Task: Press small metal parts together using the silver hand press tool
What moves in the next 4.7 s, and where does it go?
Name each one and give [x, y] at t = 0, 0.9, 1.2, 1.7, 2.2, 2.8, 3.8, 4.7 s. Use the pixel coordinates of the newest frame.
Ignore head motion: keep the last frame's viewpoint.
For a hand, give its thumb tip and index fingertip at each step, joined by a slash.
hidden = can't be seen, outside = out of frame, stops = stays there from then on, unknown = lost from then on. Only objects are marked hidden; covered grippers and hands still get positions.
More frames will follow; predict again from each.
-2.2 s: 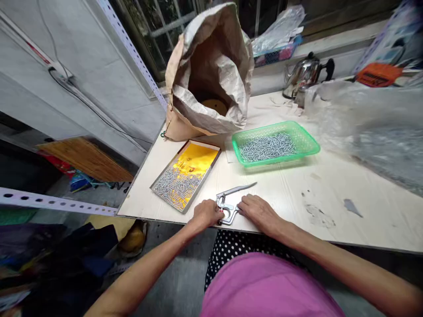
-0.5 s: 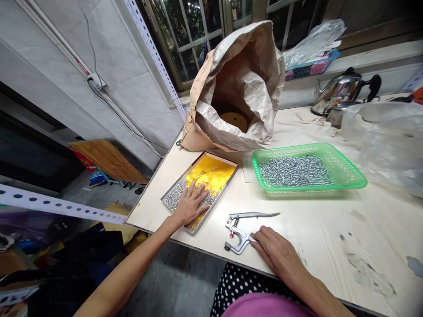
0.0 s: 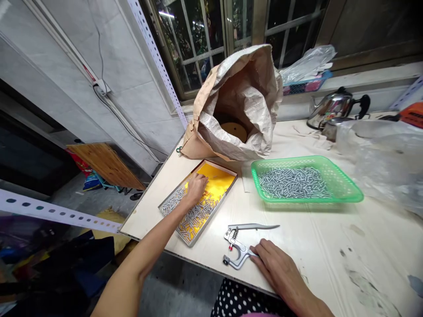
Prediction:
silver hand press tool: [239, 244] [243, 243] [242, 243] [243, 245] [243, 250] [241, 249] [245, 249] [259, 245]
left hand: [208, 181]/[208, 182] [233, 244]/[229, 246] [234, 246]/[228, 251] [239, 253]/[228, 258] [243, 265]/[231, 267] [242, 265]/[230, 267] [234, 255]/[229, 261] [269, 253]/[258, 244]
right hand: [254, 254]/[253, 256] [254, 254]/[256, 254] [254, 253]/[256, 255] [254, 253]/[257, 255] [256, 261]/[259, 258] [258, 221]/[257, 223] [259, 261]/[255, 232] [264, 248]/[268, 245]

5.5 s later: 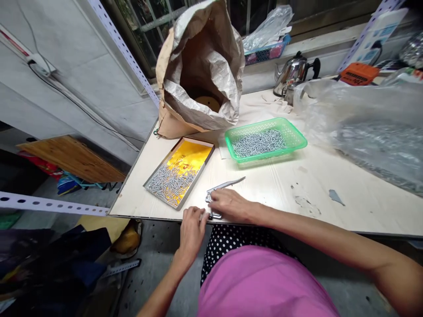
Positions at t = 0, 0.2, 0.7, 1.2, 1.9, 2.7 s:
silver hand press tool: [215, 199] [215, 198] [221, 192] [223, 197] [224, 199] [224, 200]
left hand: [206, 213]/[207, 211] [206, 216]/[211, 215] [213, 211]/[217, 214] [210, 204]/[212, 210] [219, 209]/[218, 211] [176, 157]/[178, 162]
right hand: [214, 209]/[213, 209] [209, 212]/[210, 214] [214, 205]/[215, 206] [235, 197]/[230, 194] [243, 197]/[238, 197] [243, 196]/[237, 197]

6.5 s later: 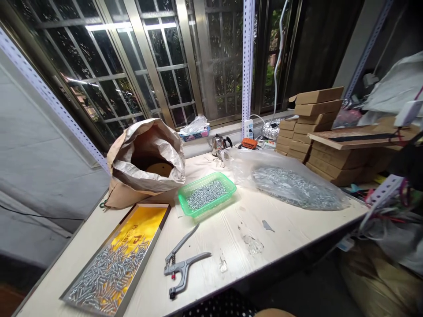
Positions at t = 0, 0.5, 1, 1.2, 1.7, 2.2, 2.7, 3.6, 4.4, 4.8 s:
small metal part: hidden hidden outside [165, 289] hidden hidden hidden hidden hidden hidden

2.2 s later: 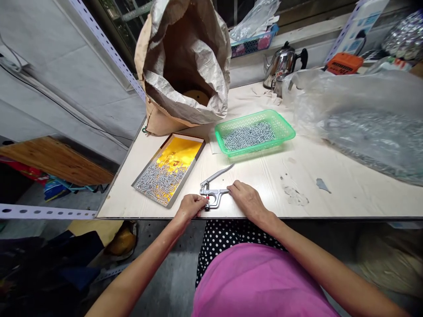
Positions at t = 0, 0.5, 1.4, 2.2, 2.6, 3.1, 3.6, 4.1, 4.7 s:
left hand: [210, 198]/[206, 206] [212, 198]/[207, 206] [210, 198]/[208, 205] [211, 195]/[204, 204] [206, 197]/[205, 204] [219, 216]/[225, 213] [217, 217]/[223, 215] [205, 199]/[206, 203] [209, 202]/[208, 207]
right hand: [233, 191]/[230, 191] [232, 190]/[231, 192] [235, 189]/[232, 193] [235, 189]/[232, 193] [235, 191]/[232, 193] [219, 172]/[215, 172] [217, 173]/[218, 174] [231, 187]/[227, 181] [236, 198]/[229, 196]

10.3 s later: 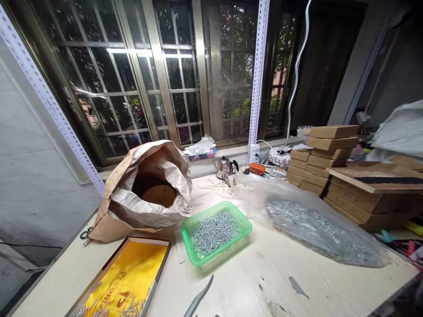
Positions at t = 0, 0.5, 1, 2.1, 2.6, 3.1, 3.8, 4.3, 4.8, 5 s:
silver hand press tool: [193, 308] [193, 308] outside outside outside outside outside outside stops

